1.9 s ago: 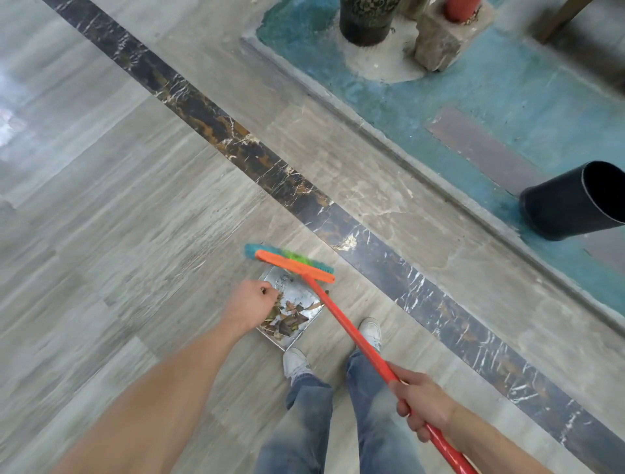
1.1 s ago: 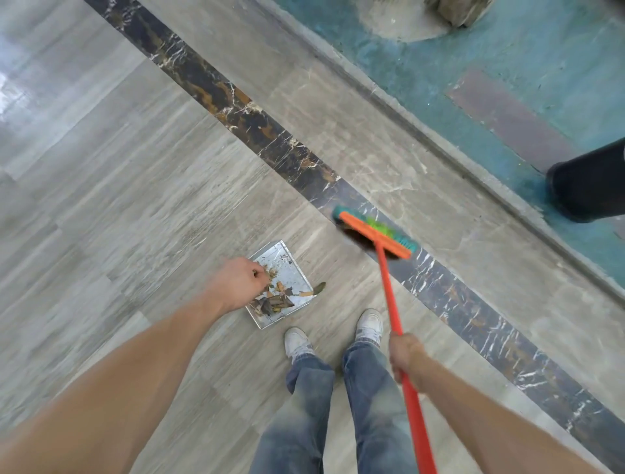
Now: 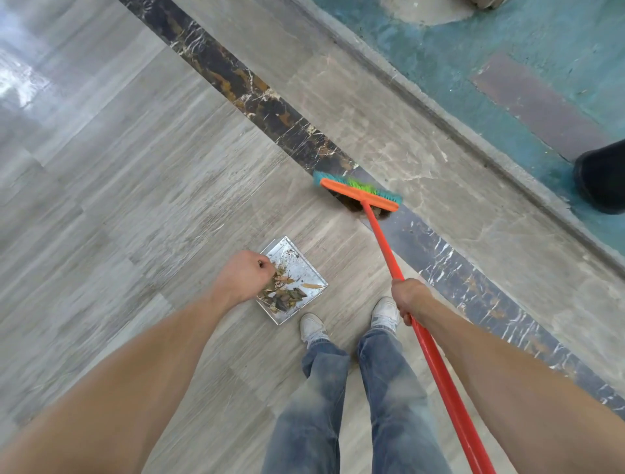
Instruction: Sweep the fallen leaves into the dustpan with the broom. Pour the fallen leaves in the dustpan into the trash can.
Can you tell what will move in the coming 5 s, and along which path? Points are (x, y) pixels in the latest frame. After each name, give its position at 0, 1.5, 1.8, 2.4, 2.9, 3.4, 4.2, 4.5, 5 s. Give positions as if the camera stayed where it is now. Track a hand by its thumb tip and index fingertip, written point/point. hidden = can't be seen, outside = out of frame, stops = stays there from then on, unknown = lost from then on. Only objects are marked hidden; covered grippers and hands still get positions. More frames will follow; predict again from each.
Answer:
orange broom with red handle: (391, 261) (357, 302) (408, 276) (398, 263) (295, 340) (404, 280) outside outside outside
long-handled metal dustpan: (288, 281) (311, 268) (303, 268) (255, 291) (245, 304) (240, 300) (292, 77) outside outside
pile of fallen leaves: (282, 294) (305, 281) (297, 282) (249, 306) (239, 321) (233, 317) (289, 99) outside outside
left hand: (265, 267)/(258, 276) (289, 253)/(284, 261) (280, 249)/(274, 257) (234, 289)/(227, 303) (233, 285)/(223, 301) (202, 287)/(190, 310) outside outside outside
right hand: (397, 282)/(396, 301) (384, 347)/(383, 368) (437, 319)/(433, 338) (402, 292)/(399, 312) (323, 383)/(334, 405) (402, 320)/(410, 329) outside outside outside

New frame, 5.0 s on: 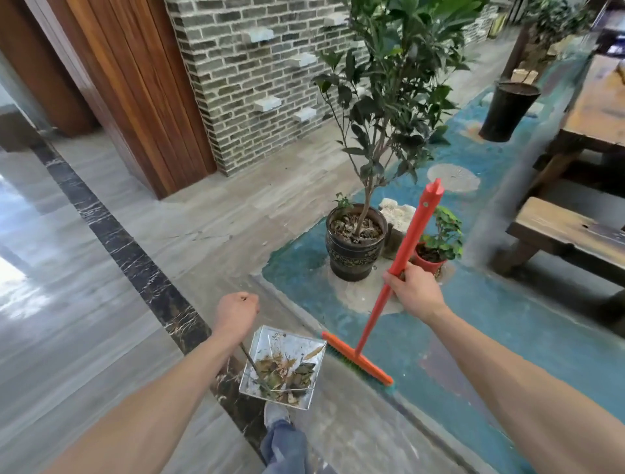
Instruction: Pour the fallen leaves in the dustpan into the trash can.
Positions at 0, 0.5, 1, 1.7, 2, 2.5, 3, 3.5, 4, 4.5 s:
orange broom with red handle: (391, 280) (365, 236) (358, 221) (361, 219) (363, 213) (550, 290) stops
long-handled metal dustpan: (283, 367) (268, 267) (283, 222) (297, 207) (295, 208) (306, 243) (379, 326) outside outside outside
pile of fallen leaves: (284, 376) (266, 267) (281, 219) (297, 202) (294, 205) (286, 253) (345, 327) outside outside outside
left hand: (251, 305)/(254, 312) (256, 236)/(258, 239) (267, 205)/(269, 206) (274, 197)/(276, 196) (280, 196)/(281, 194) unknown
right hand: (383, 274)/(389, 282) (351, 219)/(354, 225) (347, 197)/(353, 208) (357, 181)/(361, 194) (345, 202)/(348, 206) (283, 246)/(288, 245) (358, 328)/(352, 330) (513, 464)/(511, 450) outside outside

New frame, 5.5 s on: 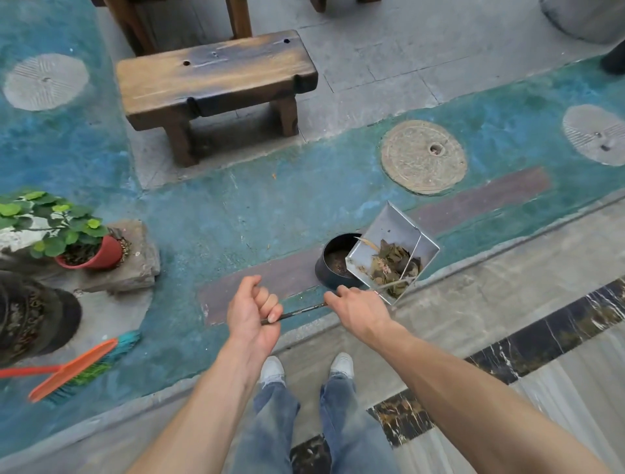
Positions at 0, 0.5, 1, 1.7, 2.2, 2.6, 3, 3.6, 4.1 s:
long-handled metal dustpan: (393, 253) (386, 245) (369, 241) (367, 242) (365, 242) (373, 238) (374, 232) (370, 246) (361, 236)
pile of fallen leaves: (393, 268) (370, 265) (362, 264) (346, 262) (337, 264) stops
left hand: (262, 280)/(248, 300) (246, 289)/(230, 310) (238, 303)/(225, 320) (228, 319)/(232, 335) (269, 346)/(247, 363) (254, 364)/(229, 384) (247, 359)/(221, 378) (236, 348)/(210, 371) (223, 350)/(199, 372)
right hand: (346, 302)/(334, 297) (331, 301)/(323, 297) (322, 297)/(311, 293) (301, 317)/(303, 312) (304, 317)/(305, 313) (290, 326)/(292, 321) (286, 321)/(288, 318) (281, 320)/(283, 316) (273, 320)/(277, 315)

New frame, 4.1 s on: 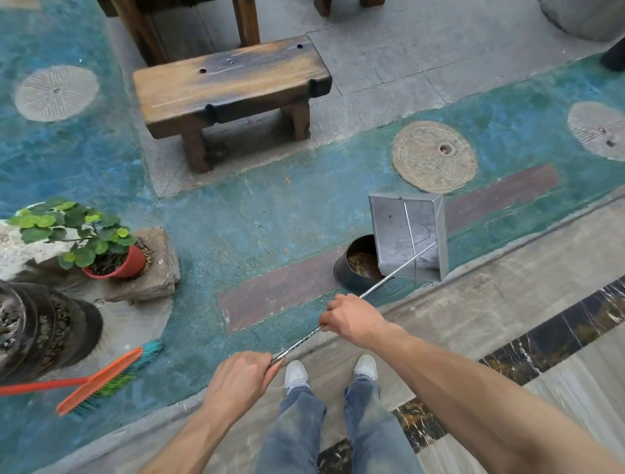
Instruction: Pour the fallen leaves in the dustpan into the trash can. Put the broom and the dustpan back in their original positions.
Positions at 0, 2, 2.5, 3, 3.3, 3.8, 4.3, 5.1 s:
orange broom with red handle: (73, 382) (73, 382) (73, 382) (73, 382) (73, 382) outside outside outside
long-handled metal dustpan: (408, 237) outside outside outside outside outside outside outside
left hand: (282, 353)/(257, 376) outside outside outside outside outside outside outside

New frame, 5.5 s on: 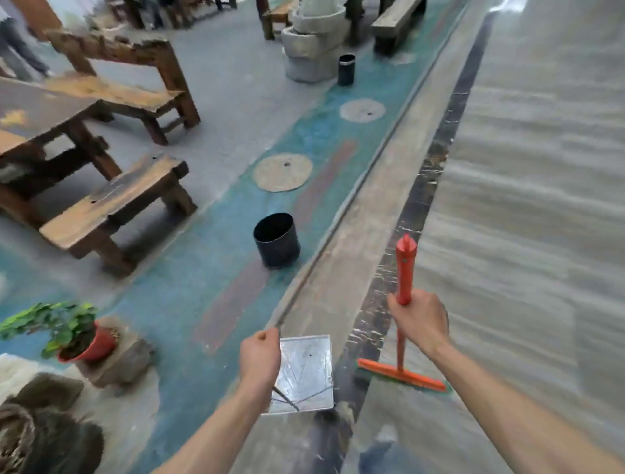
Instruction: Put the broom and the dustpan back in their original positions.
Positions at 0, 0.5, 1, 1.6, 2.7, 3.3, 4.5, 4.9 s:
orange broom with red handle: (402, 318) outside outside outside outside outside outside outside
long-handled metal dustpan: (301, 374) (522, 283) outside outside outside outside outside outside
left hand: (279, 333)/(274, 342) (532, 238)/(524, 224) outside outside outside outside outside outside
right hand: (399, 291)/(403, 307) outside outside outside outside outside outside outside

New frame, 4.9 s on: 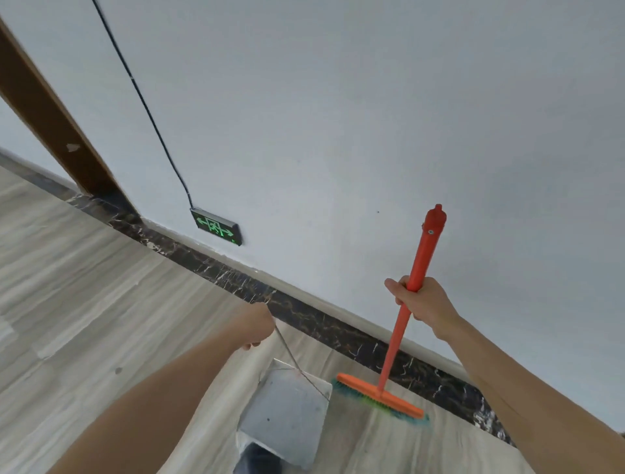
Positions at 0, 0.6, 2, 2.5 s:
orange broom with red handle: (402, 319) (362, 272) (324, 255) (302, 222)
long-handled metal dustpan: (286, 414) (282, 298) (298, 274) (285, 249)
left hand: (264, 321)/(264, 330) (281, 260)/(277, 274) (304, 243)/(305, 242) (316, 185)/(316, 185)
right hand: (385, 279)/(397, 296) (361, 252)/(364, 267) (318, 245)/(322, 257) (304, 218)/(305, 225)

